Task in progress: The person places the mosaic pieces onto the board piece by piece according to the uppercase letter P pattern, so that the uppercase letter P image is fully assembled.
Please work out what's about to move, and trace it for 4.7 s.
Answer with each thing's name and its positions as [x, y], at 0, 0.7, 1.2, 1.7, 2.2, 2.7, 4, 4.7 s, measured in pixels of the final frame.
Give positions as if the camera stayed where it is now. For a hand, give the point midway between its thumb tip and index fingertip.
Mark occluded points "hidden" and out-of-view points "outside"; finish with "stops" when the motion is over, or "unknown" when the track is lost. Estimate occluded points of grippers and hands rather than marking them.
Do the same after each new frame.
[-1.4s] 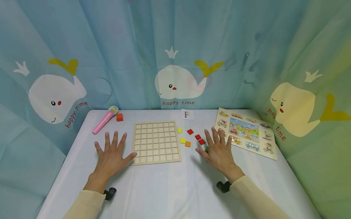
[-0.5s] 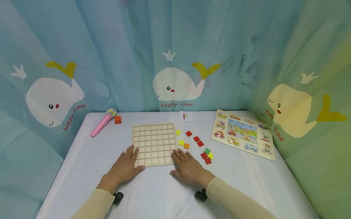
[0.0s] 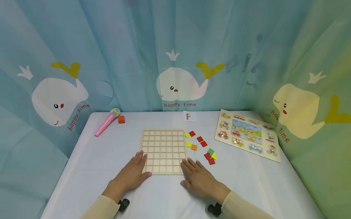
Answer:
left hand: [155, 165] [148, 158] [149, 159] unknown
right hand: [188, 173] [189, 175] [191, 174] [220, 154] stops

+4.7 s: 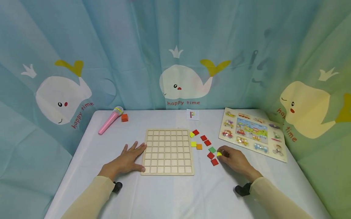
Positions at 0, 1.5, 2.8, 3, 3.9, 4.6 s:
yellow square tile: [219, 154] [213, 143] [175, 137] stops
right hand: [225, 155] [221, 144] [181, 137] stops

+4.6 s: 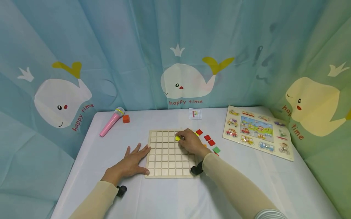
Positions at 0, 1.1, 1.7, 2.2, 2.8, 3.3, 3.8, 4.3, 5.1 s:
right hand: [184, 138] [184, 140] [184, 138] [209, 131] [213, 144] [212, 146] [214, 147] [213, 149] [214, 142]

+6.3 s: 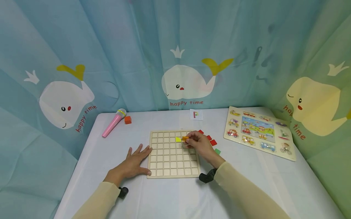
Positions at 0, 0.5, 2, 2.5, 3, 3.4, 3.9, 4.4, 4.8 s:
orange square tile: [185, 138] [186, 139] [184, 139] [181, 138] [180, 138] [178, 138] [174, 135] [173, 131] [173, 134]
right hand: [193, 139] [194, 139] [192, 138] [189, 138] [188, 138] [186, 138] [181, 136] stops

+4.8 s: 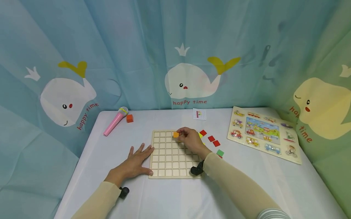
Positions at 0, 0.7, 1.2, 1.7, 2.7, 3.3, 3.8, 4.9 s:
right hand: [183, 136] [183, 139] [182, 140] [182, 140] [188, 135] [222, 141] [224, 144] [225, 142]

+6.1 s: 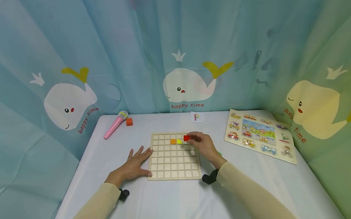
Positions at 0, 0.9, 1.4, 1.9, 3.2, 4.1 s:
red square tile: [187, 138] [170, 136] [167, 138] [167, 140] stops
right hand: [194, 138] [177, 136] [175, 138] [174, 140] [174, 141] [178, 137]

